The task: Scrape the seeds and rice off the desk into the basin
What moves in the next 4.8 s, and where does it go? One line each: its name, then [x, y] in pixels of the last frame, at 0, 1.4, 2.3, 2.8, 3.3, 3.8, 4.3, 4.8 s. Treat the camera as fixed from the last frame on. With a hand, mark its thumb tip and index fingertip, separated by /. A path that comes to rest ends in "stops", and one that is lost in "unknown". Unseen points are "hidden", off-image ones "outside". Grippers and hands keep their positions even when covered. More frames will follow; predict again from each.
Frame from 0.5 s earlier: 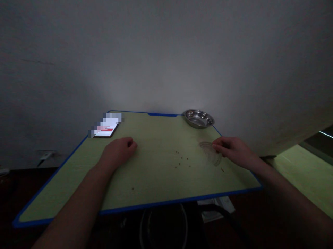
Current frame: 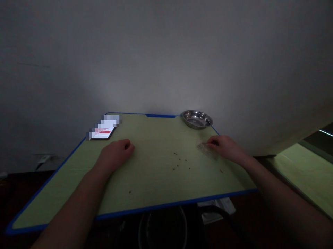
clear plastic protractor: [208, 150] [189, 165] [194, 173] [191, 174] [187, 171] [188, 174] stops
small dark seeds: [180, 163] [180, 163] [178, 172] [179, 175] [179, 176] [177, 179] [175, 181] [175, 185]
right hand: [208, 144]/[208, 147] [190, 165]/[191, 169] [192, 162]/[192, 166] [191, 164]/[191, 169] [187, 162]/[186, 165] [186, 165]/[186, 168] [186, 168]/[185, 172] [186, 165]/[184, 169]

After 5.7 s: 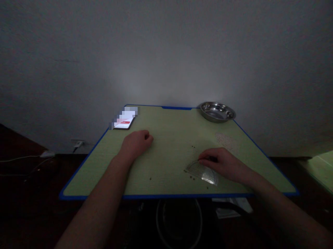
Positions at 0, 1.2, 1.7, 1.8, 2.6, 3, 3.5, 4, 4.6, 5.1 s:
clear plastic protractor: [203, 173] [211, 178] [189, 180] [189, 181] [189, 186] [141, 179] [178, 188] [185, 199] [187, 187] [190, 192]
small dark seeds: [192, 176] [189, 184] [185, 187] [185, 190] [194, 148] stops
left hand: [150, 136]/[147, 142] [151, 137]/[148, 142] [150, 137]/[148, 142] [150, 137]/[148, 142] [150, 137]/[148, 142] [144, 131]/[143, 137] [149, 132]/[148, 135] [155, 137]/[152, 132] stops
right hand: [200, 161]/[198, 165] [213, 168]/[211, 172] [189, 168]/[188, 171] [187, 170]/[185, 173] [184, 172]/[184, 177] [156, 170]/[152, 174] [188, 188]/[179, 193] [195, 196]/[189, 201] [198, 187]/[186, 188] [200, 192]/[191, 195]

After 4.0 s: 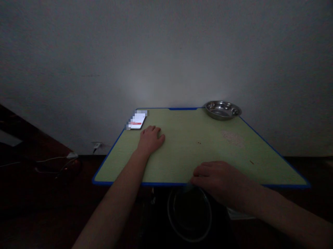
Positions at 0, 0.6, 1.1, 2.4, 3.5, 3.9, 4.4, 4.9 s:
clear plastic protractor: [191, 186] [193, 177] [196, 181] [209, 140] [205, 145] [208, 149] [207, 153] [209, 157]
small dark seeds: [199, 143] [199, 143] [199, 143] [198, 144] [191, 153] [191, 157] [191, 157] [192, 160]
right hand: [200, 184]/[195, 188] [203, 176]/[193, 177] [205, 181]/[197, 183] [212, 135]/[205, 134] [206, 140]/[200, 140] [207, 143]/[200, 144] [205, 146]/[198, 147] [205, 150]/[199, 151]

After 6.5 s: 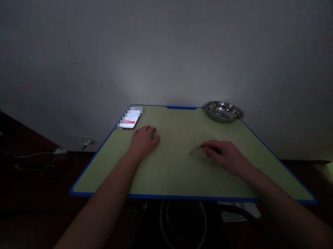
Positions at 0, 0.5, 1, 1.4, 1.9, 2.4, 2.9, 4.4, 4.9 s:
clear plastic protractor: [202, 153] [204, 171] [193, 168] [196, 181] [199, 186] [205, 163] [261, 137] [233, 128] hidden
small dark seeds: [187, 159] [182, 172] [182, 172] [188, 190] hidden hidden hidden hidden hidden
pile of white rice: [234, 142] [234, 142] [234, 142] [234, 142] [234, 142] [234, 142] [234, 142] [211, 146] [207, 145]
right hand: [204, 150]/[199, 149] [204, 163]/[197, 164] [194, 160]/[188, 159] [192, 171]/[186, 174] [196, 178]/[189, 179] [207, 163]/[205, 163] [258, 130]/[258, 130] [228, 124]/[223, 124] [225, 129]/[224, 130]

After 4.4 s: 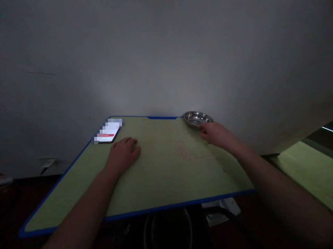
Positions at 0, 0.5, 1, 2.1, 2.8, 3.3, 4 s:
clear plastic protractor: [206, 136] hidden hidden [217, 155] [183, 156] [205, 143] [174, 132]
pile of white rice: [190, 154] [188, 153] hidden [184, 154] [173, 154] [177, 157] [177, 157]
right hand: [202, 133]/[199, 132] [201, 136]/[200, 137] [179, 139]/[178, 141] [216, 153]/[215, 151] [184, 151]/[186, 153] [204, 140]/[205, 141] [173, 135]/[173, 133]

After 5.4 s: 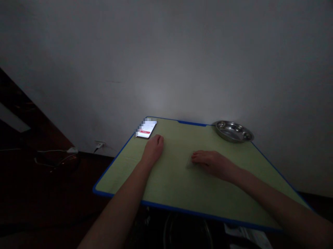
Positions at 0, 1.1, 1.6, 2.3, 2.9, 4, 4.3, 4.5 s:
clear plastic protractor: [194, 163] [185, 173] [201, 170] [206, 142] [196, 152] [233, 189] [207, 180] [205, 174]
pile of white rice: [200, 170] [202, 164] [203, 167] [208, 167] [204, 163] [206, 166] [200, 164] [199, 163]
right hand: [199, 163]/[191, 167] [192, 179]/[184, 178] [207, 169]/[199, 168] [210, 142]/[203, 140] [202, 153]/[200, 155] [231, 174]/[228, 178] [206, 162]/[209, 171] [202, 155]/[206, 166]

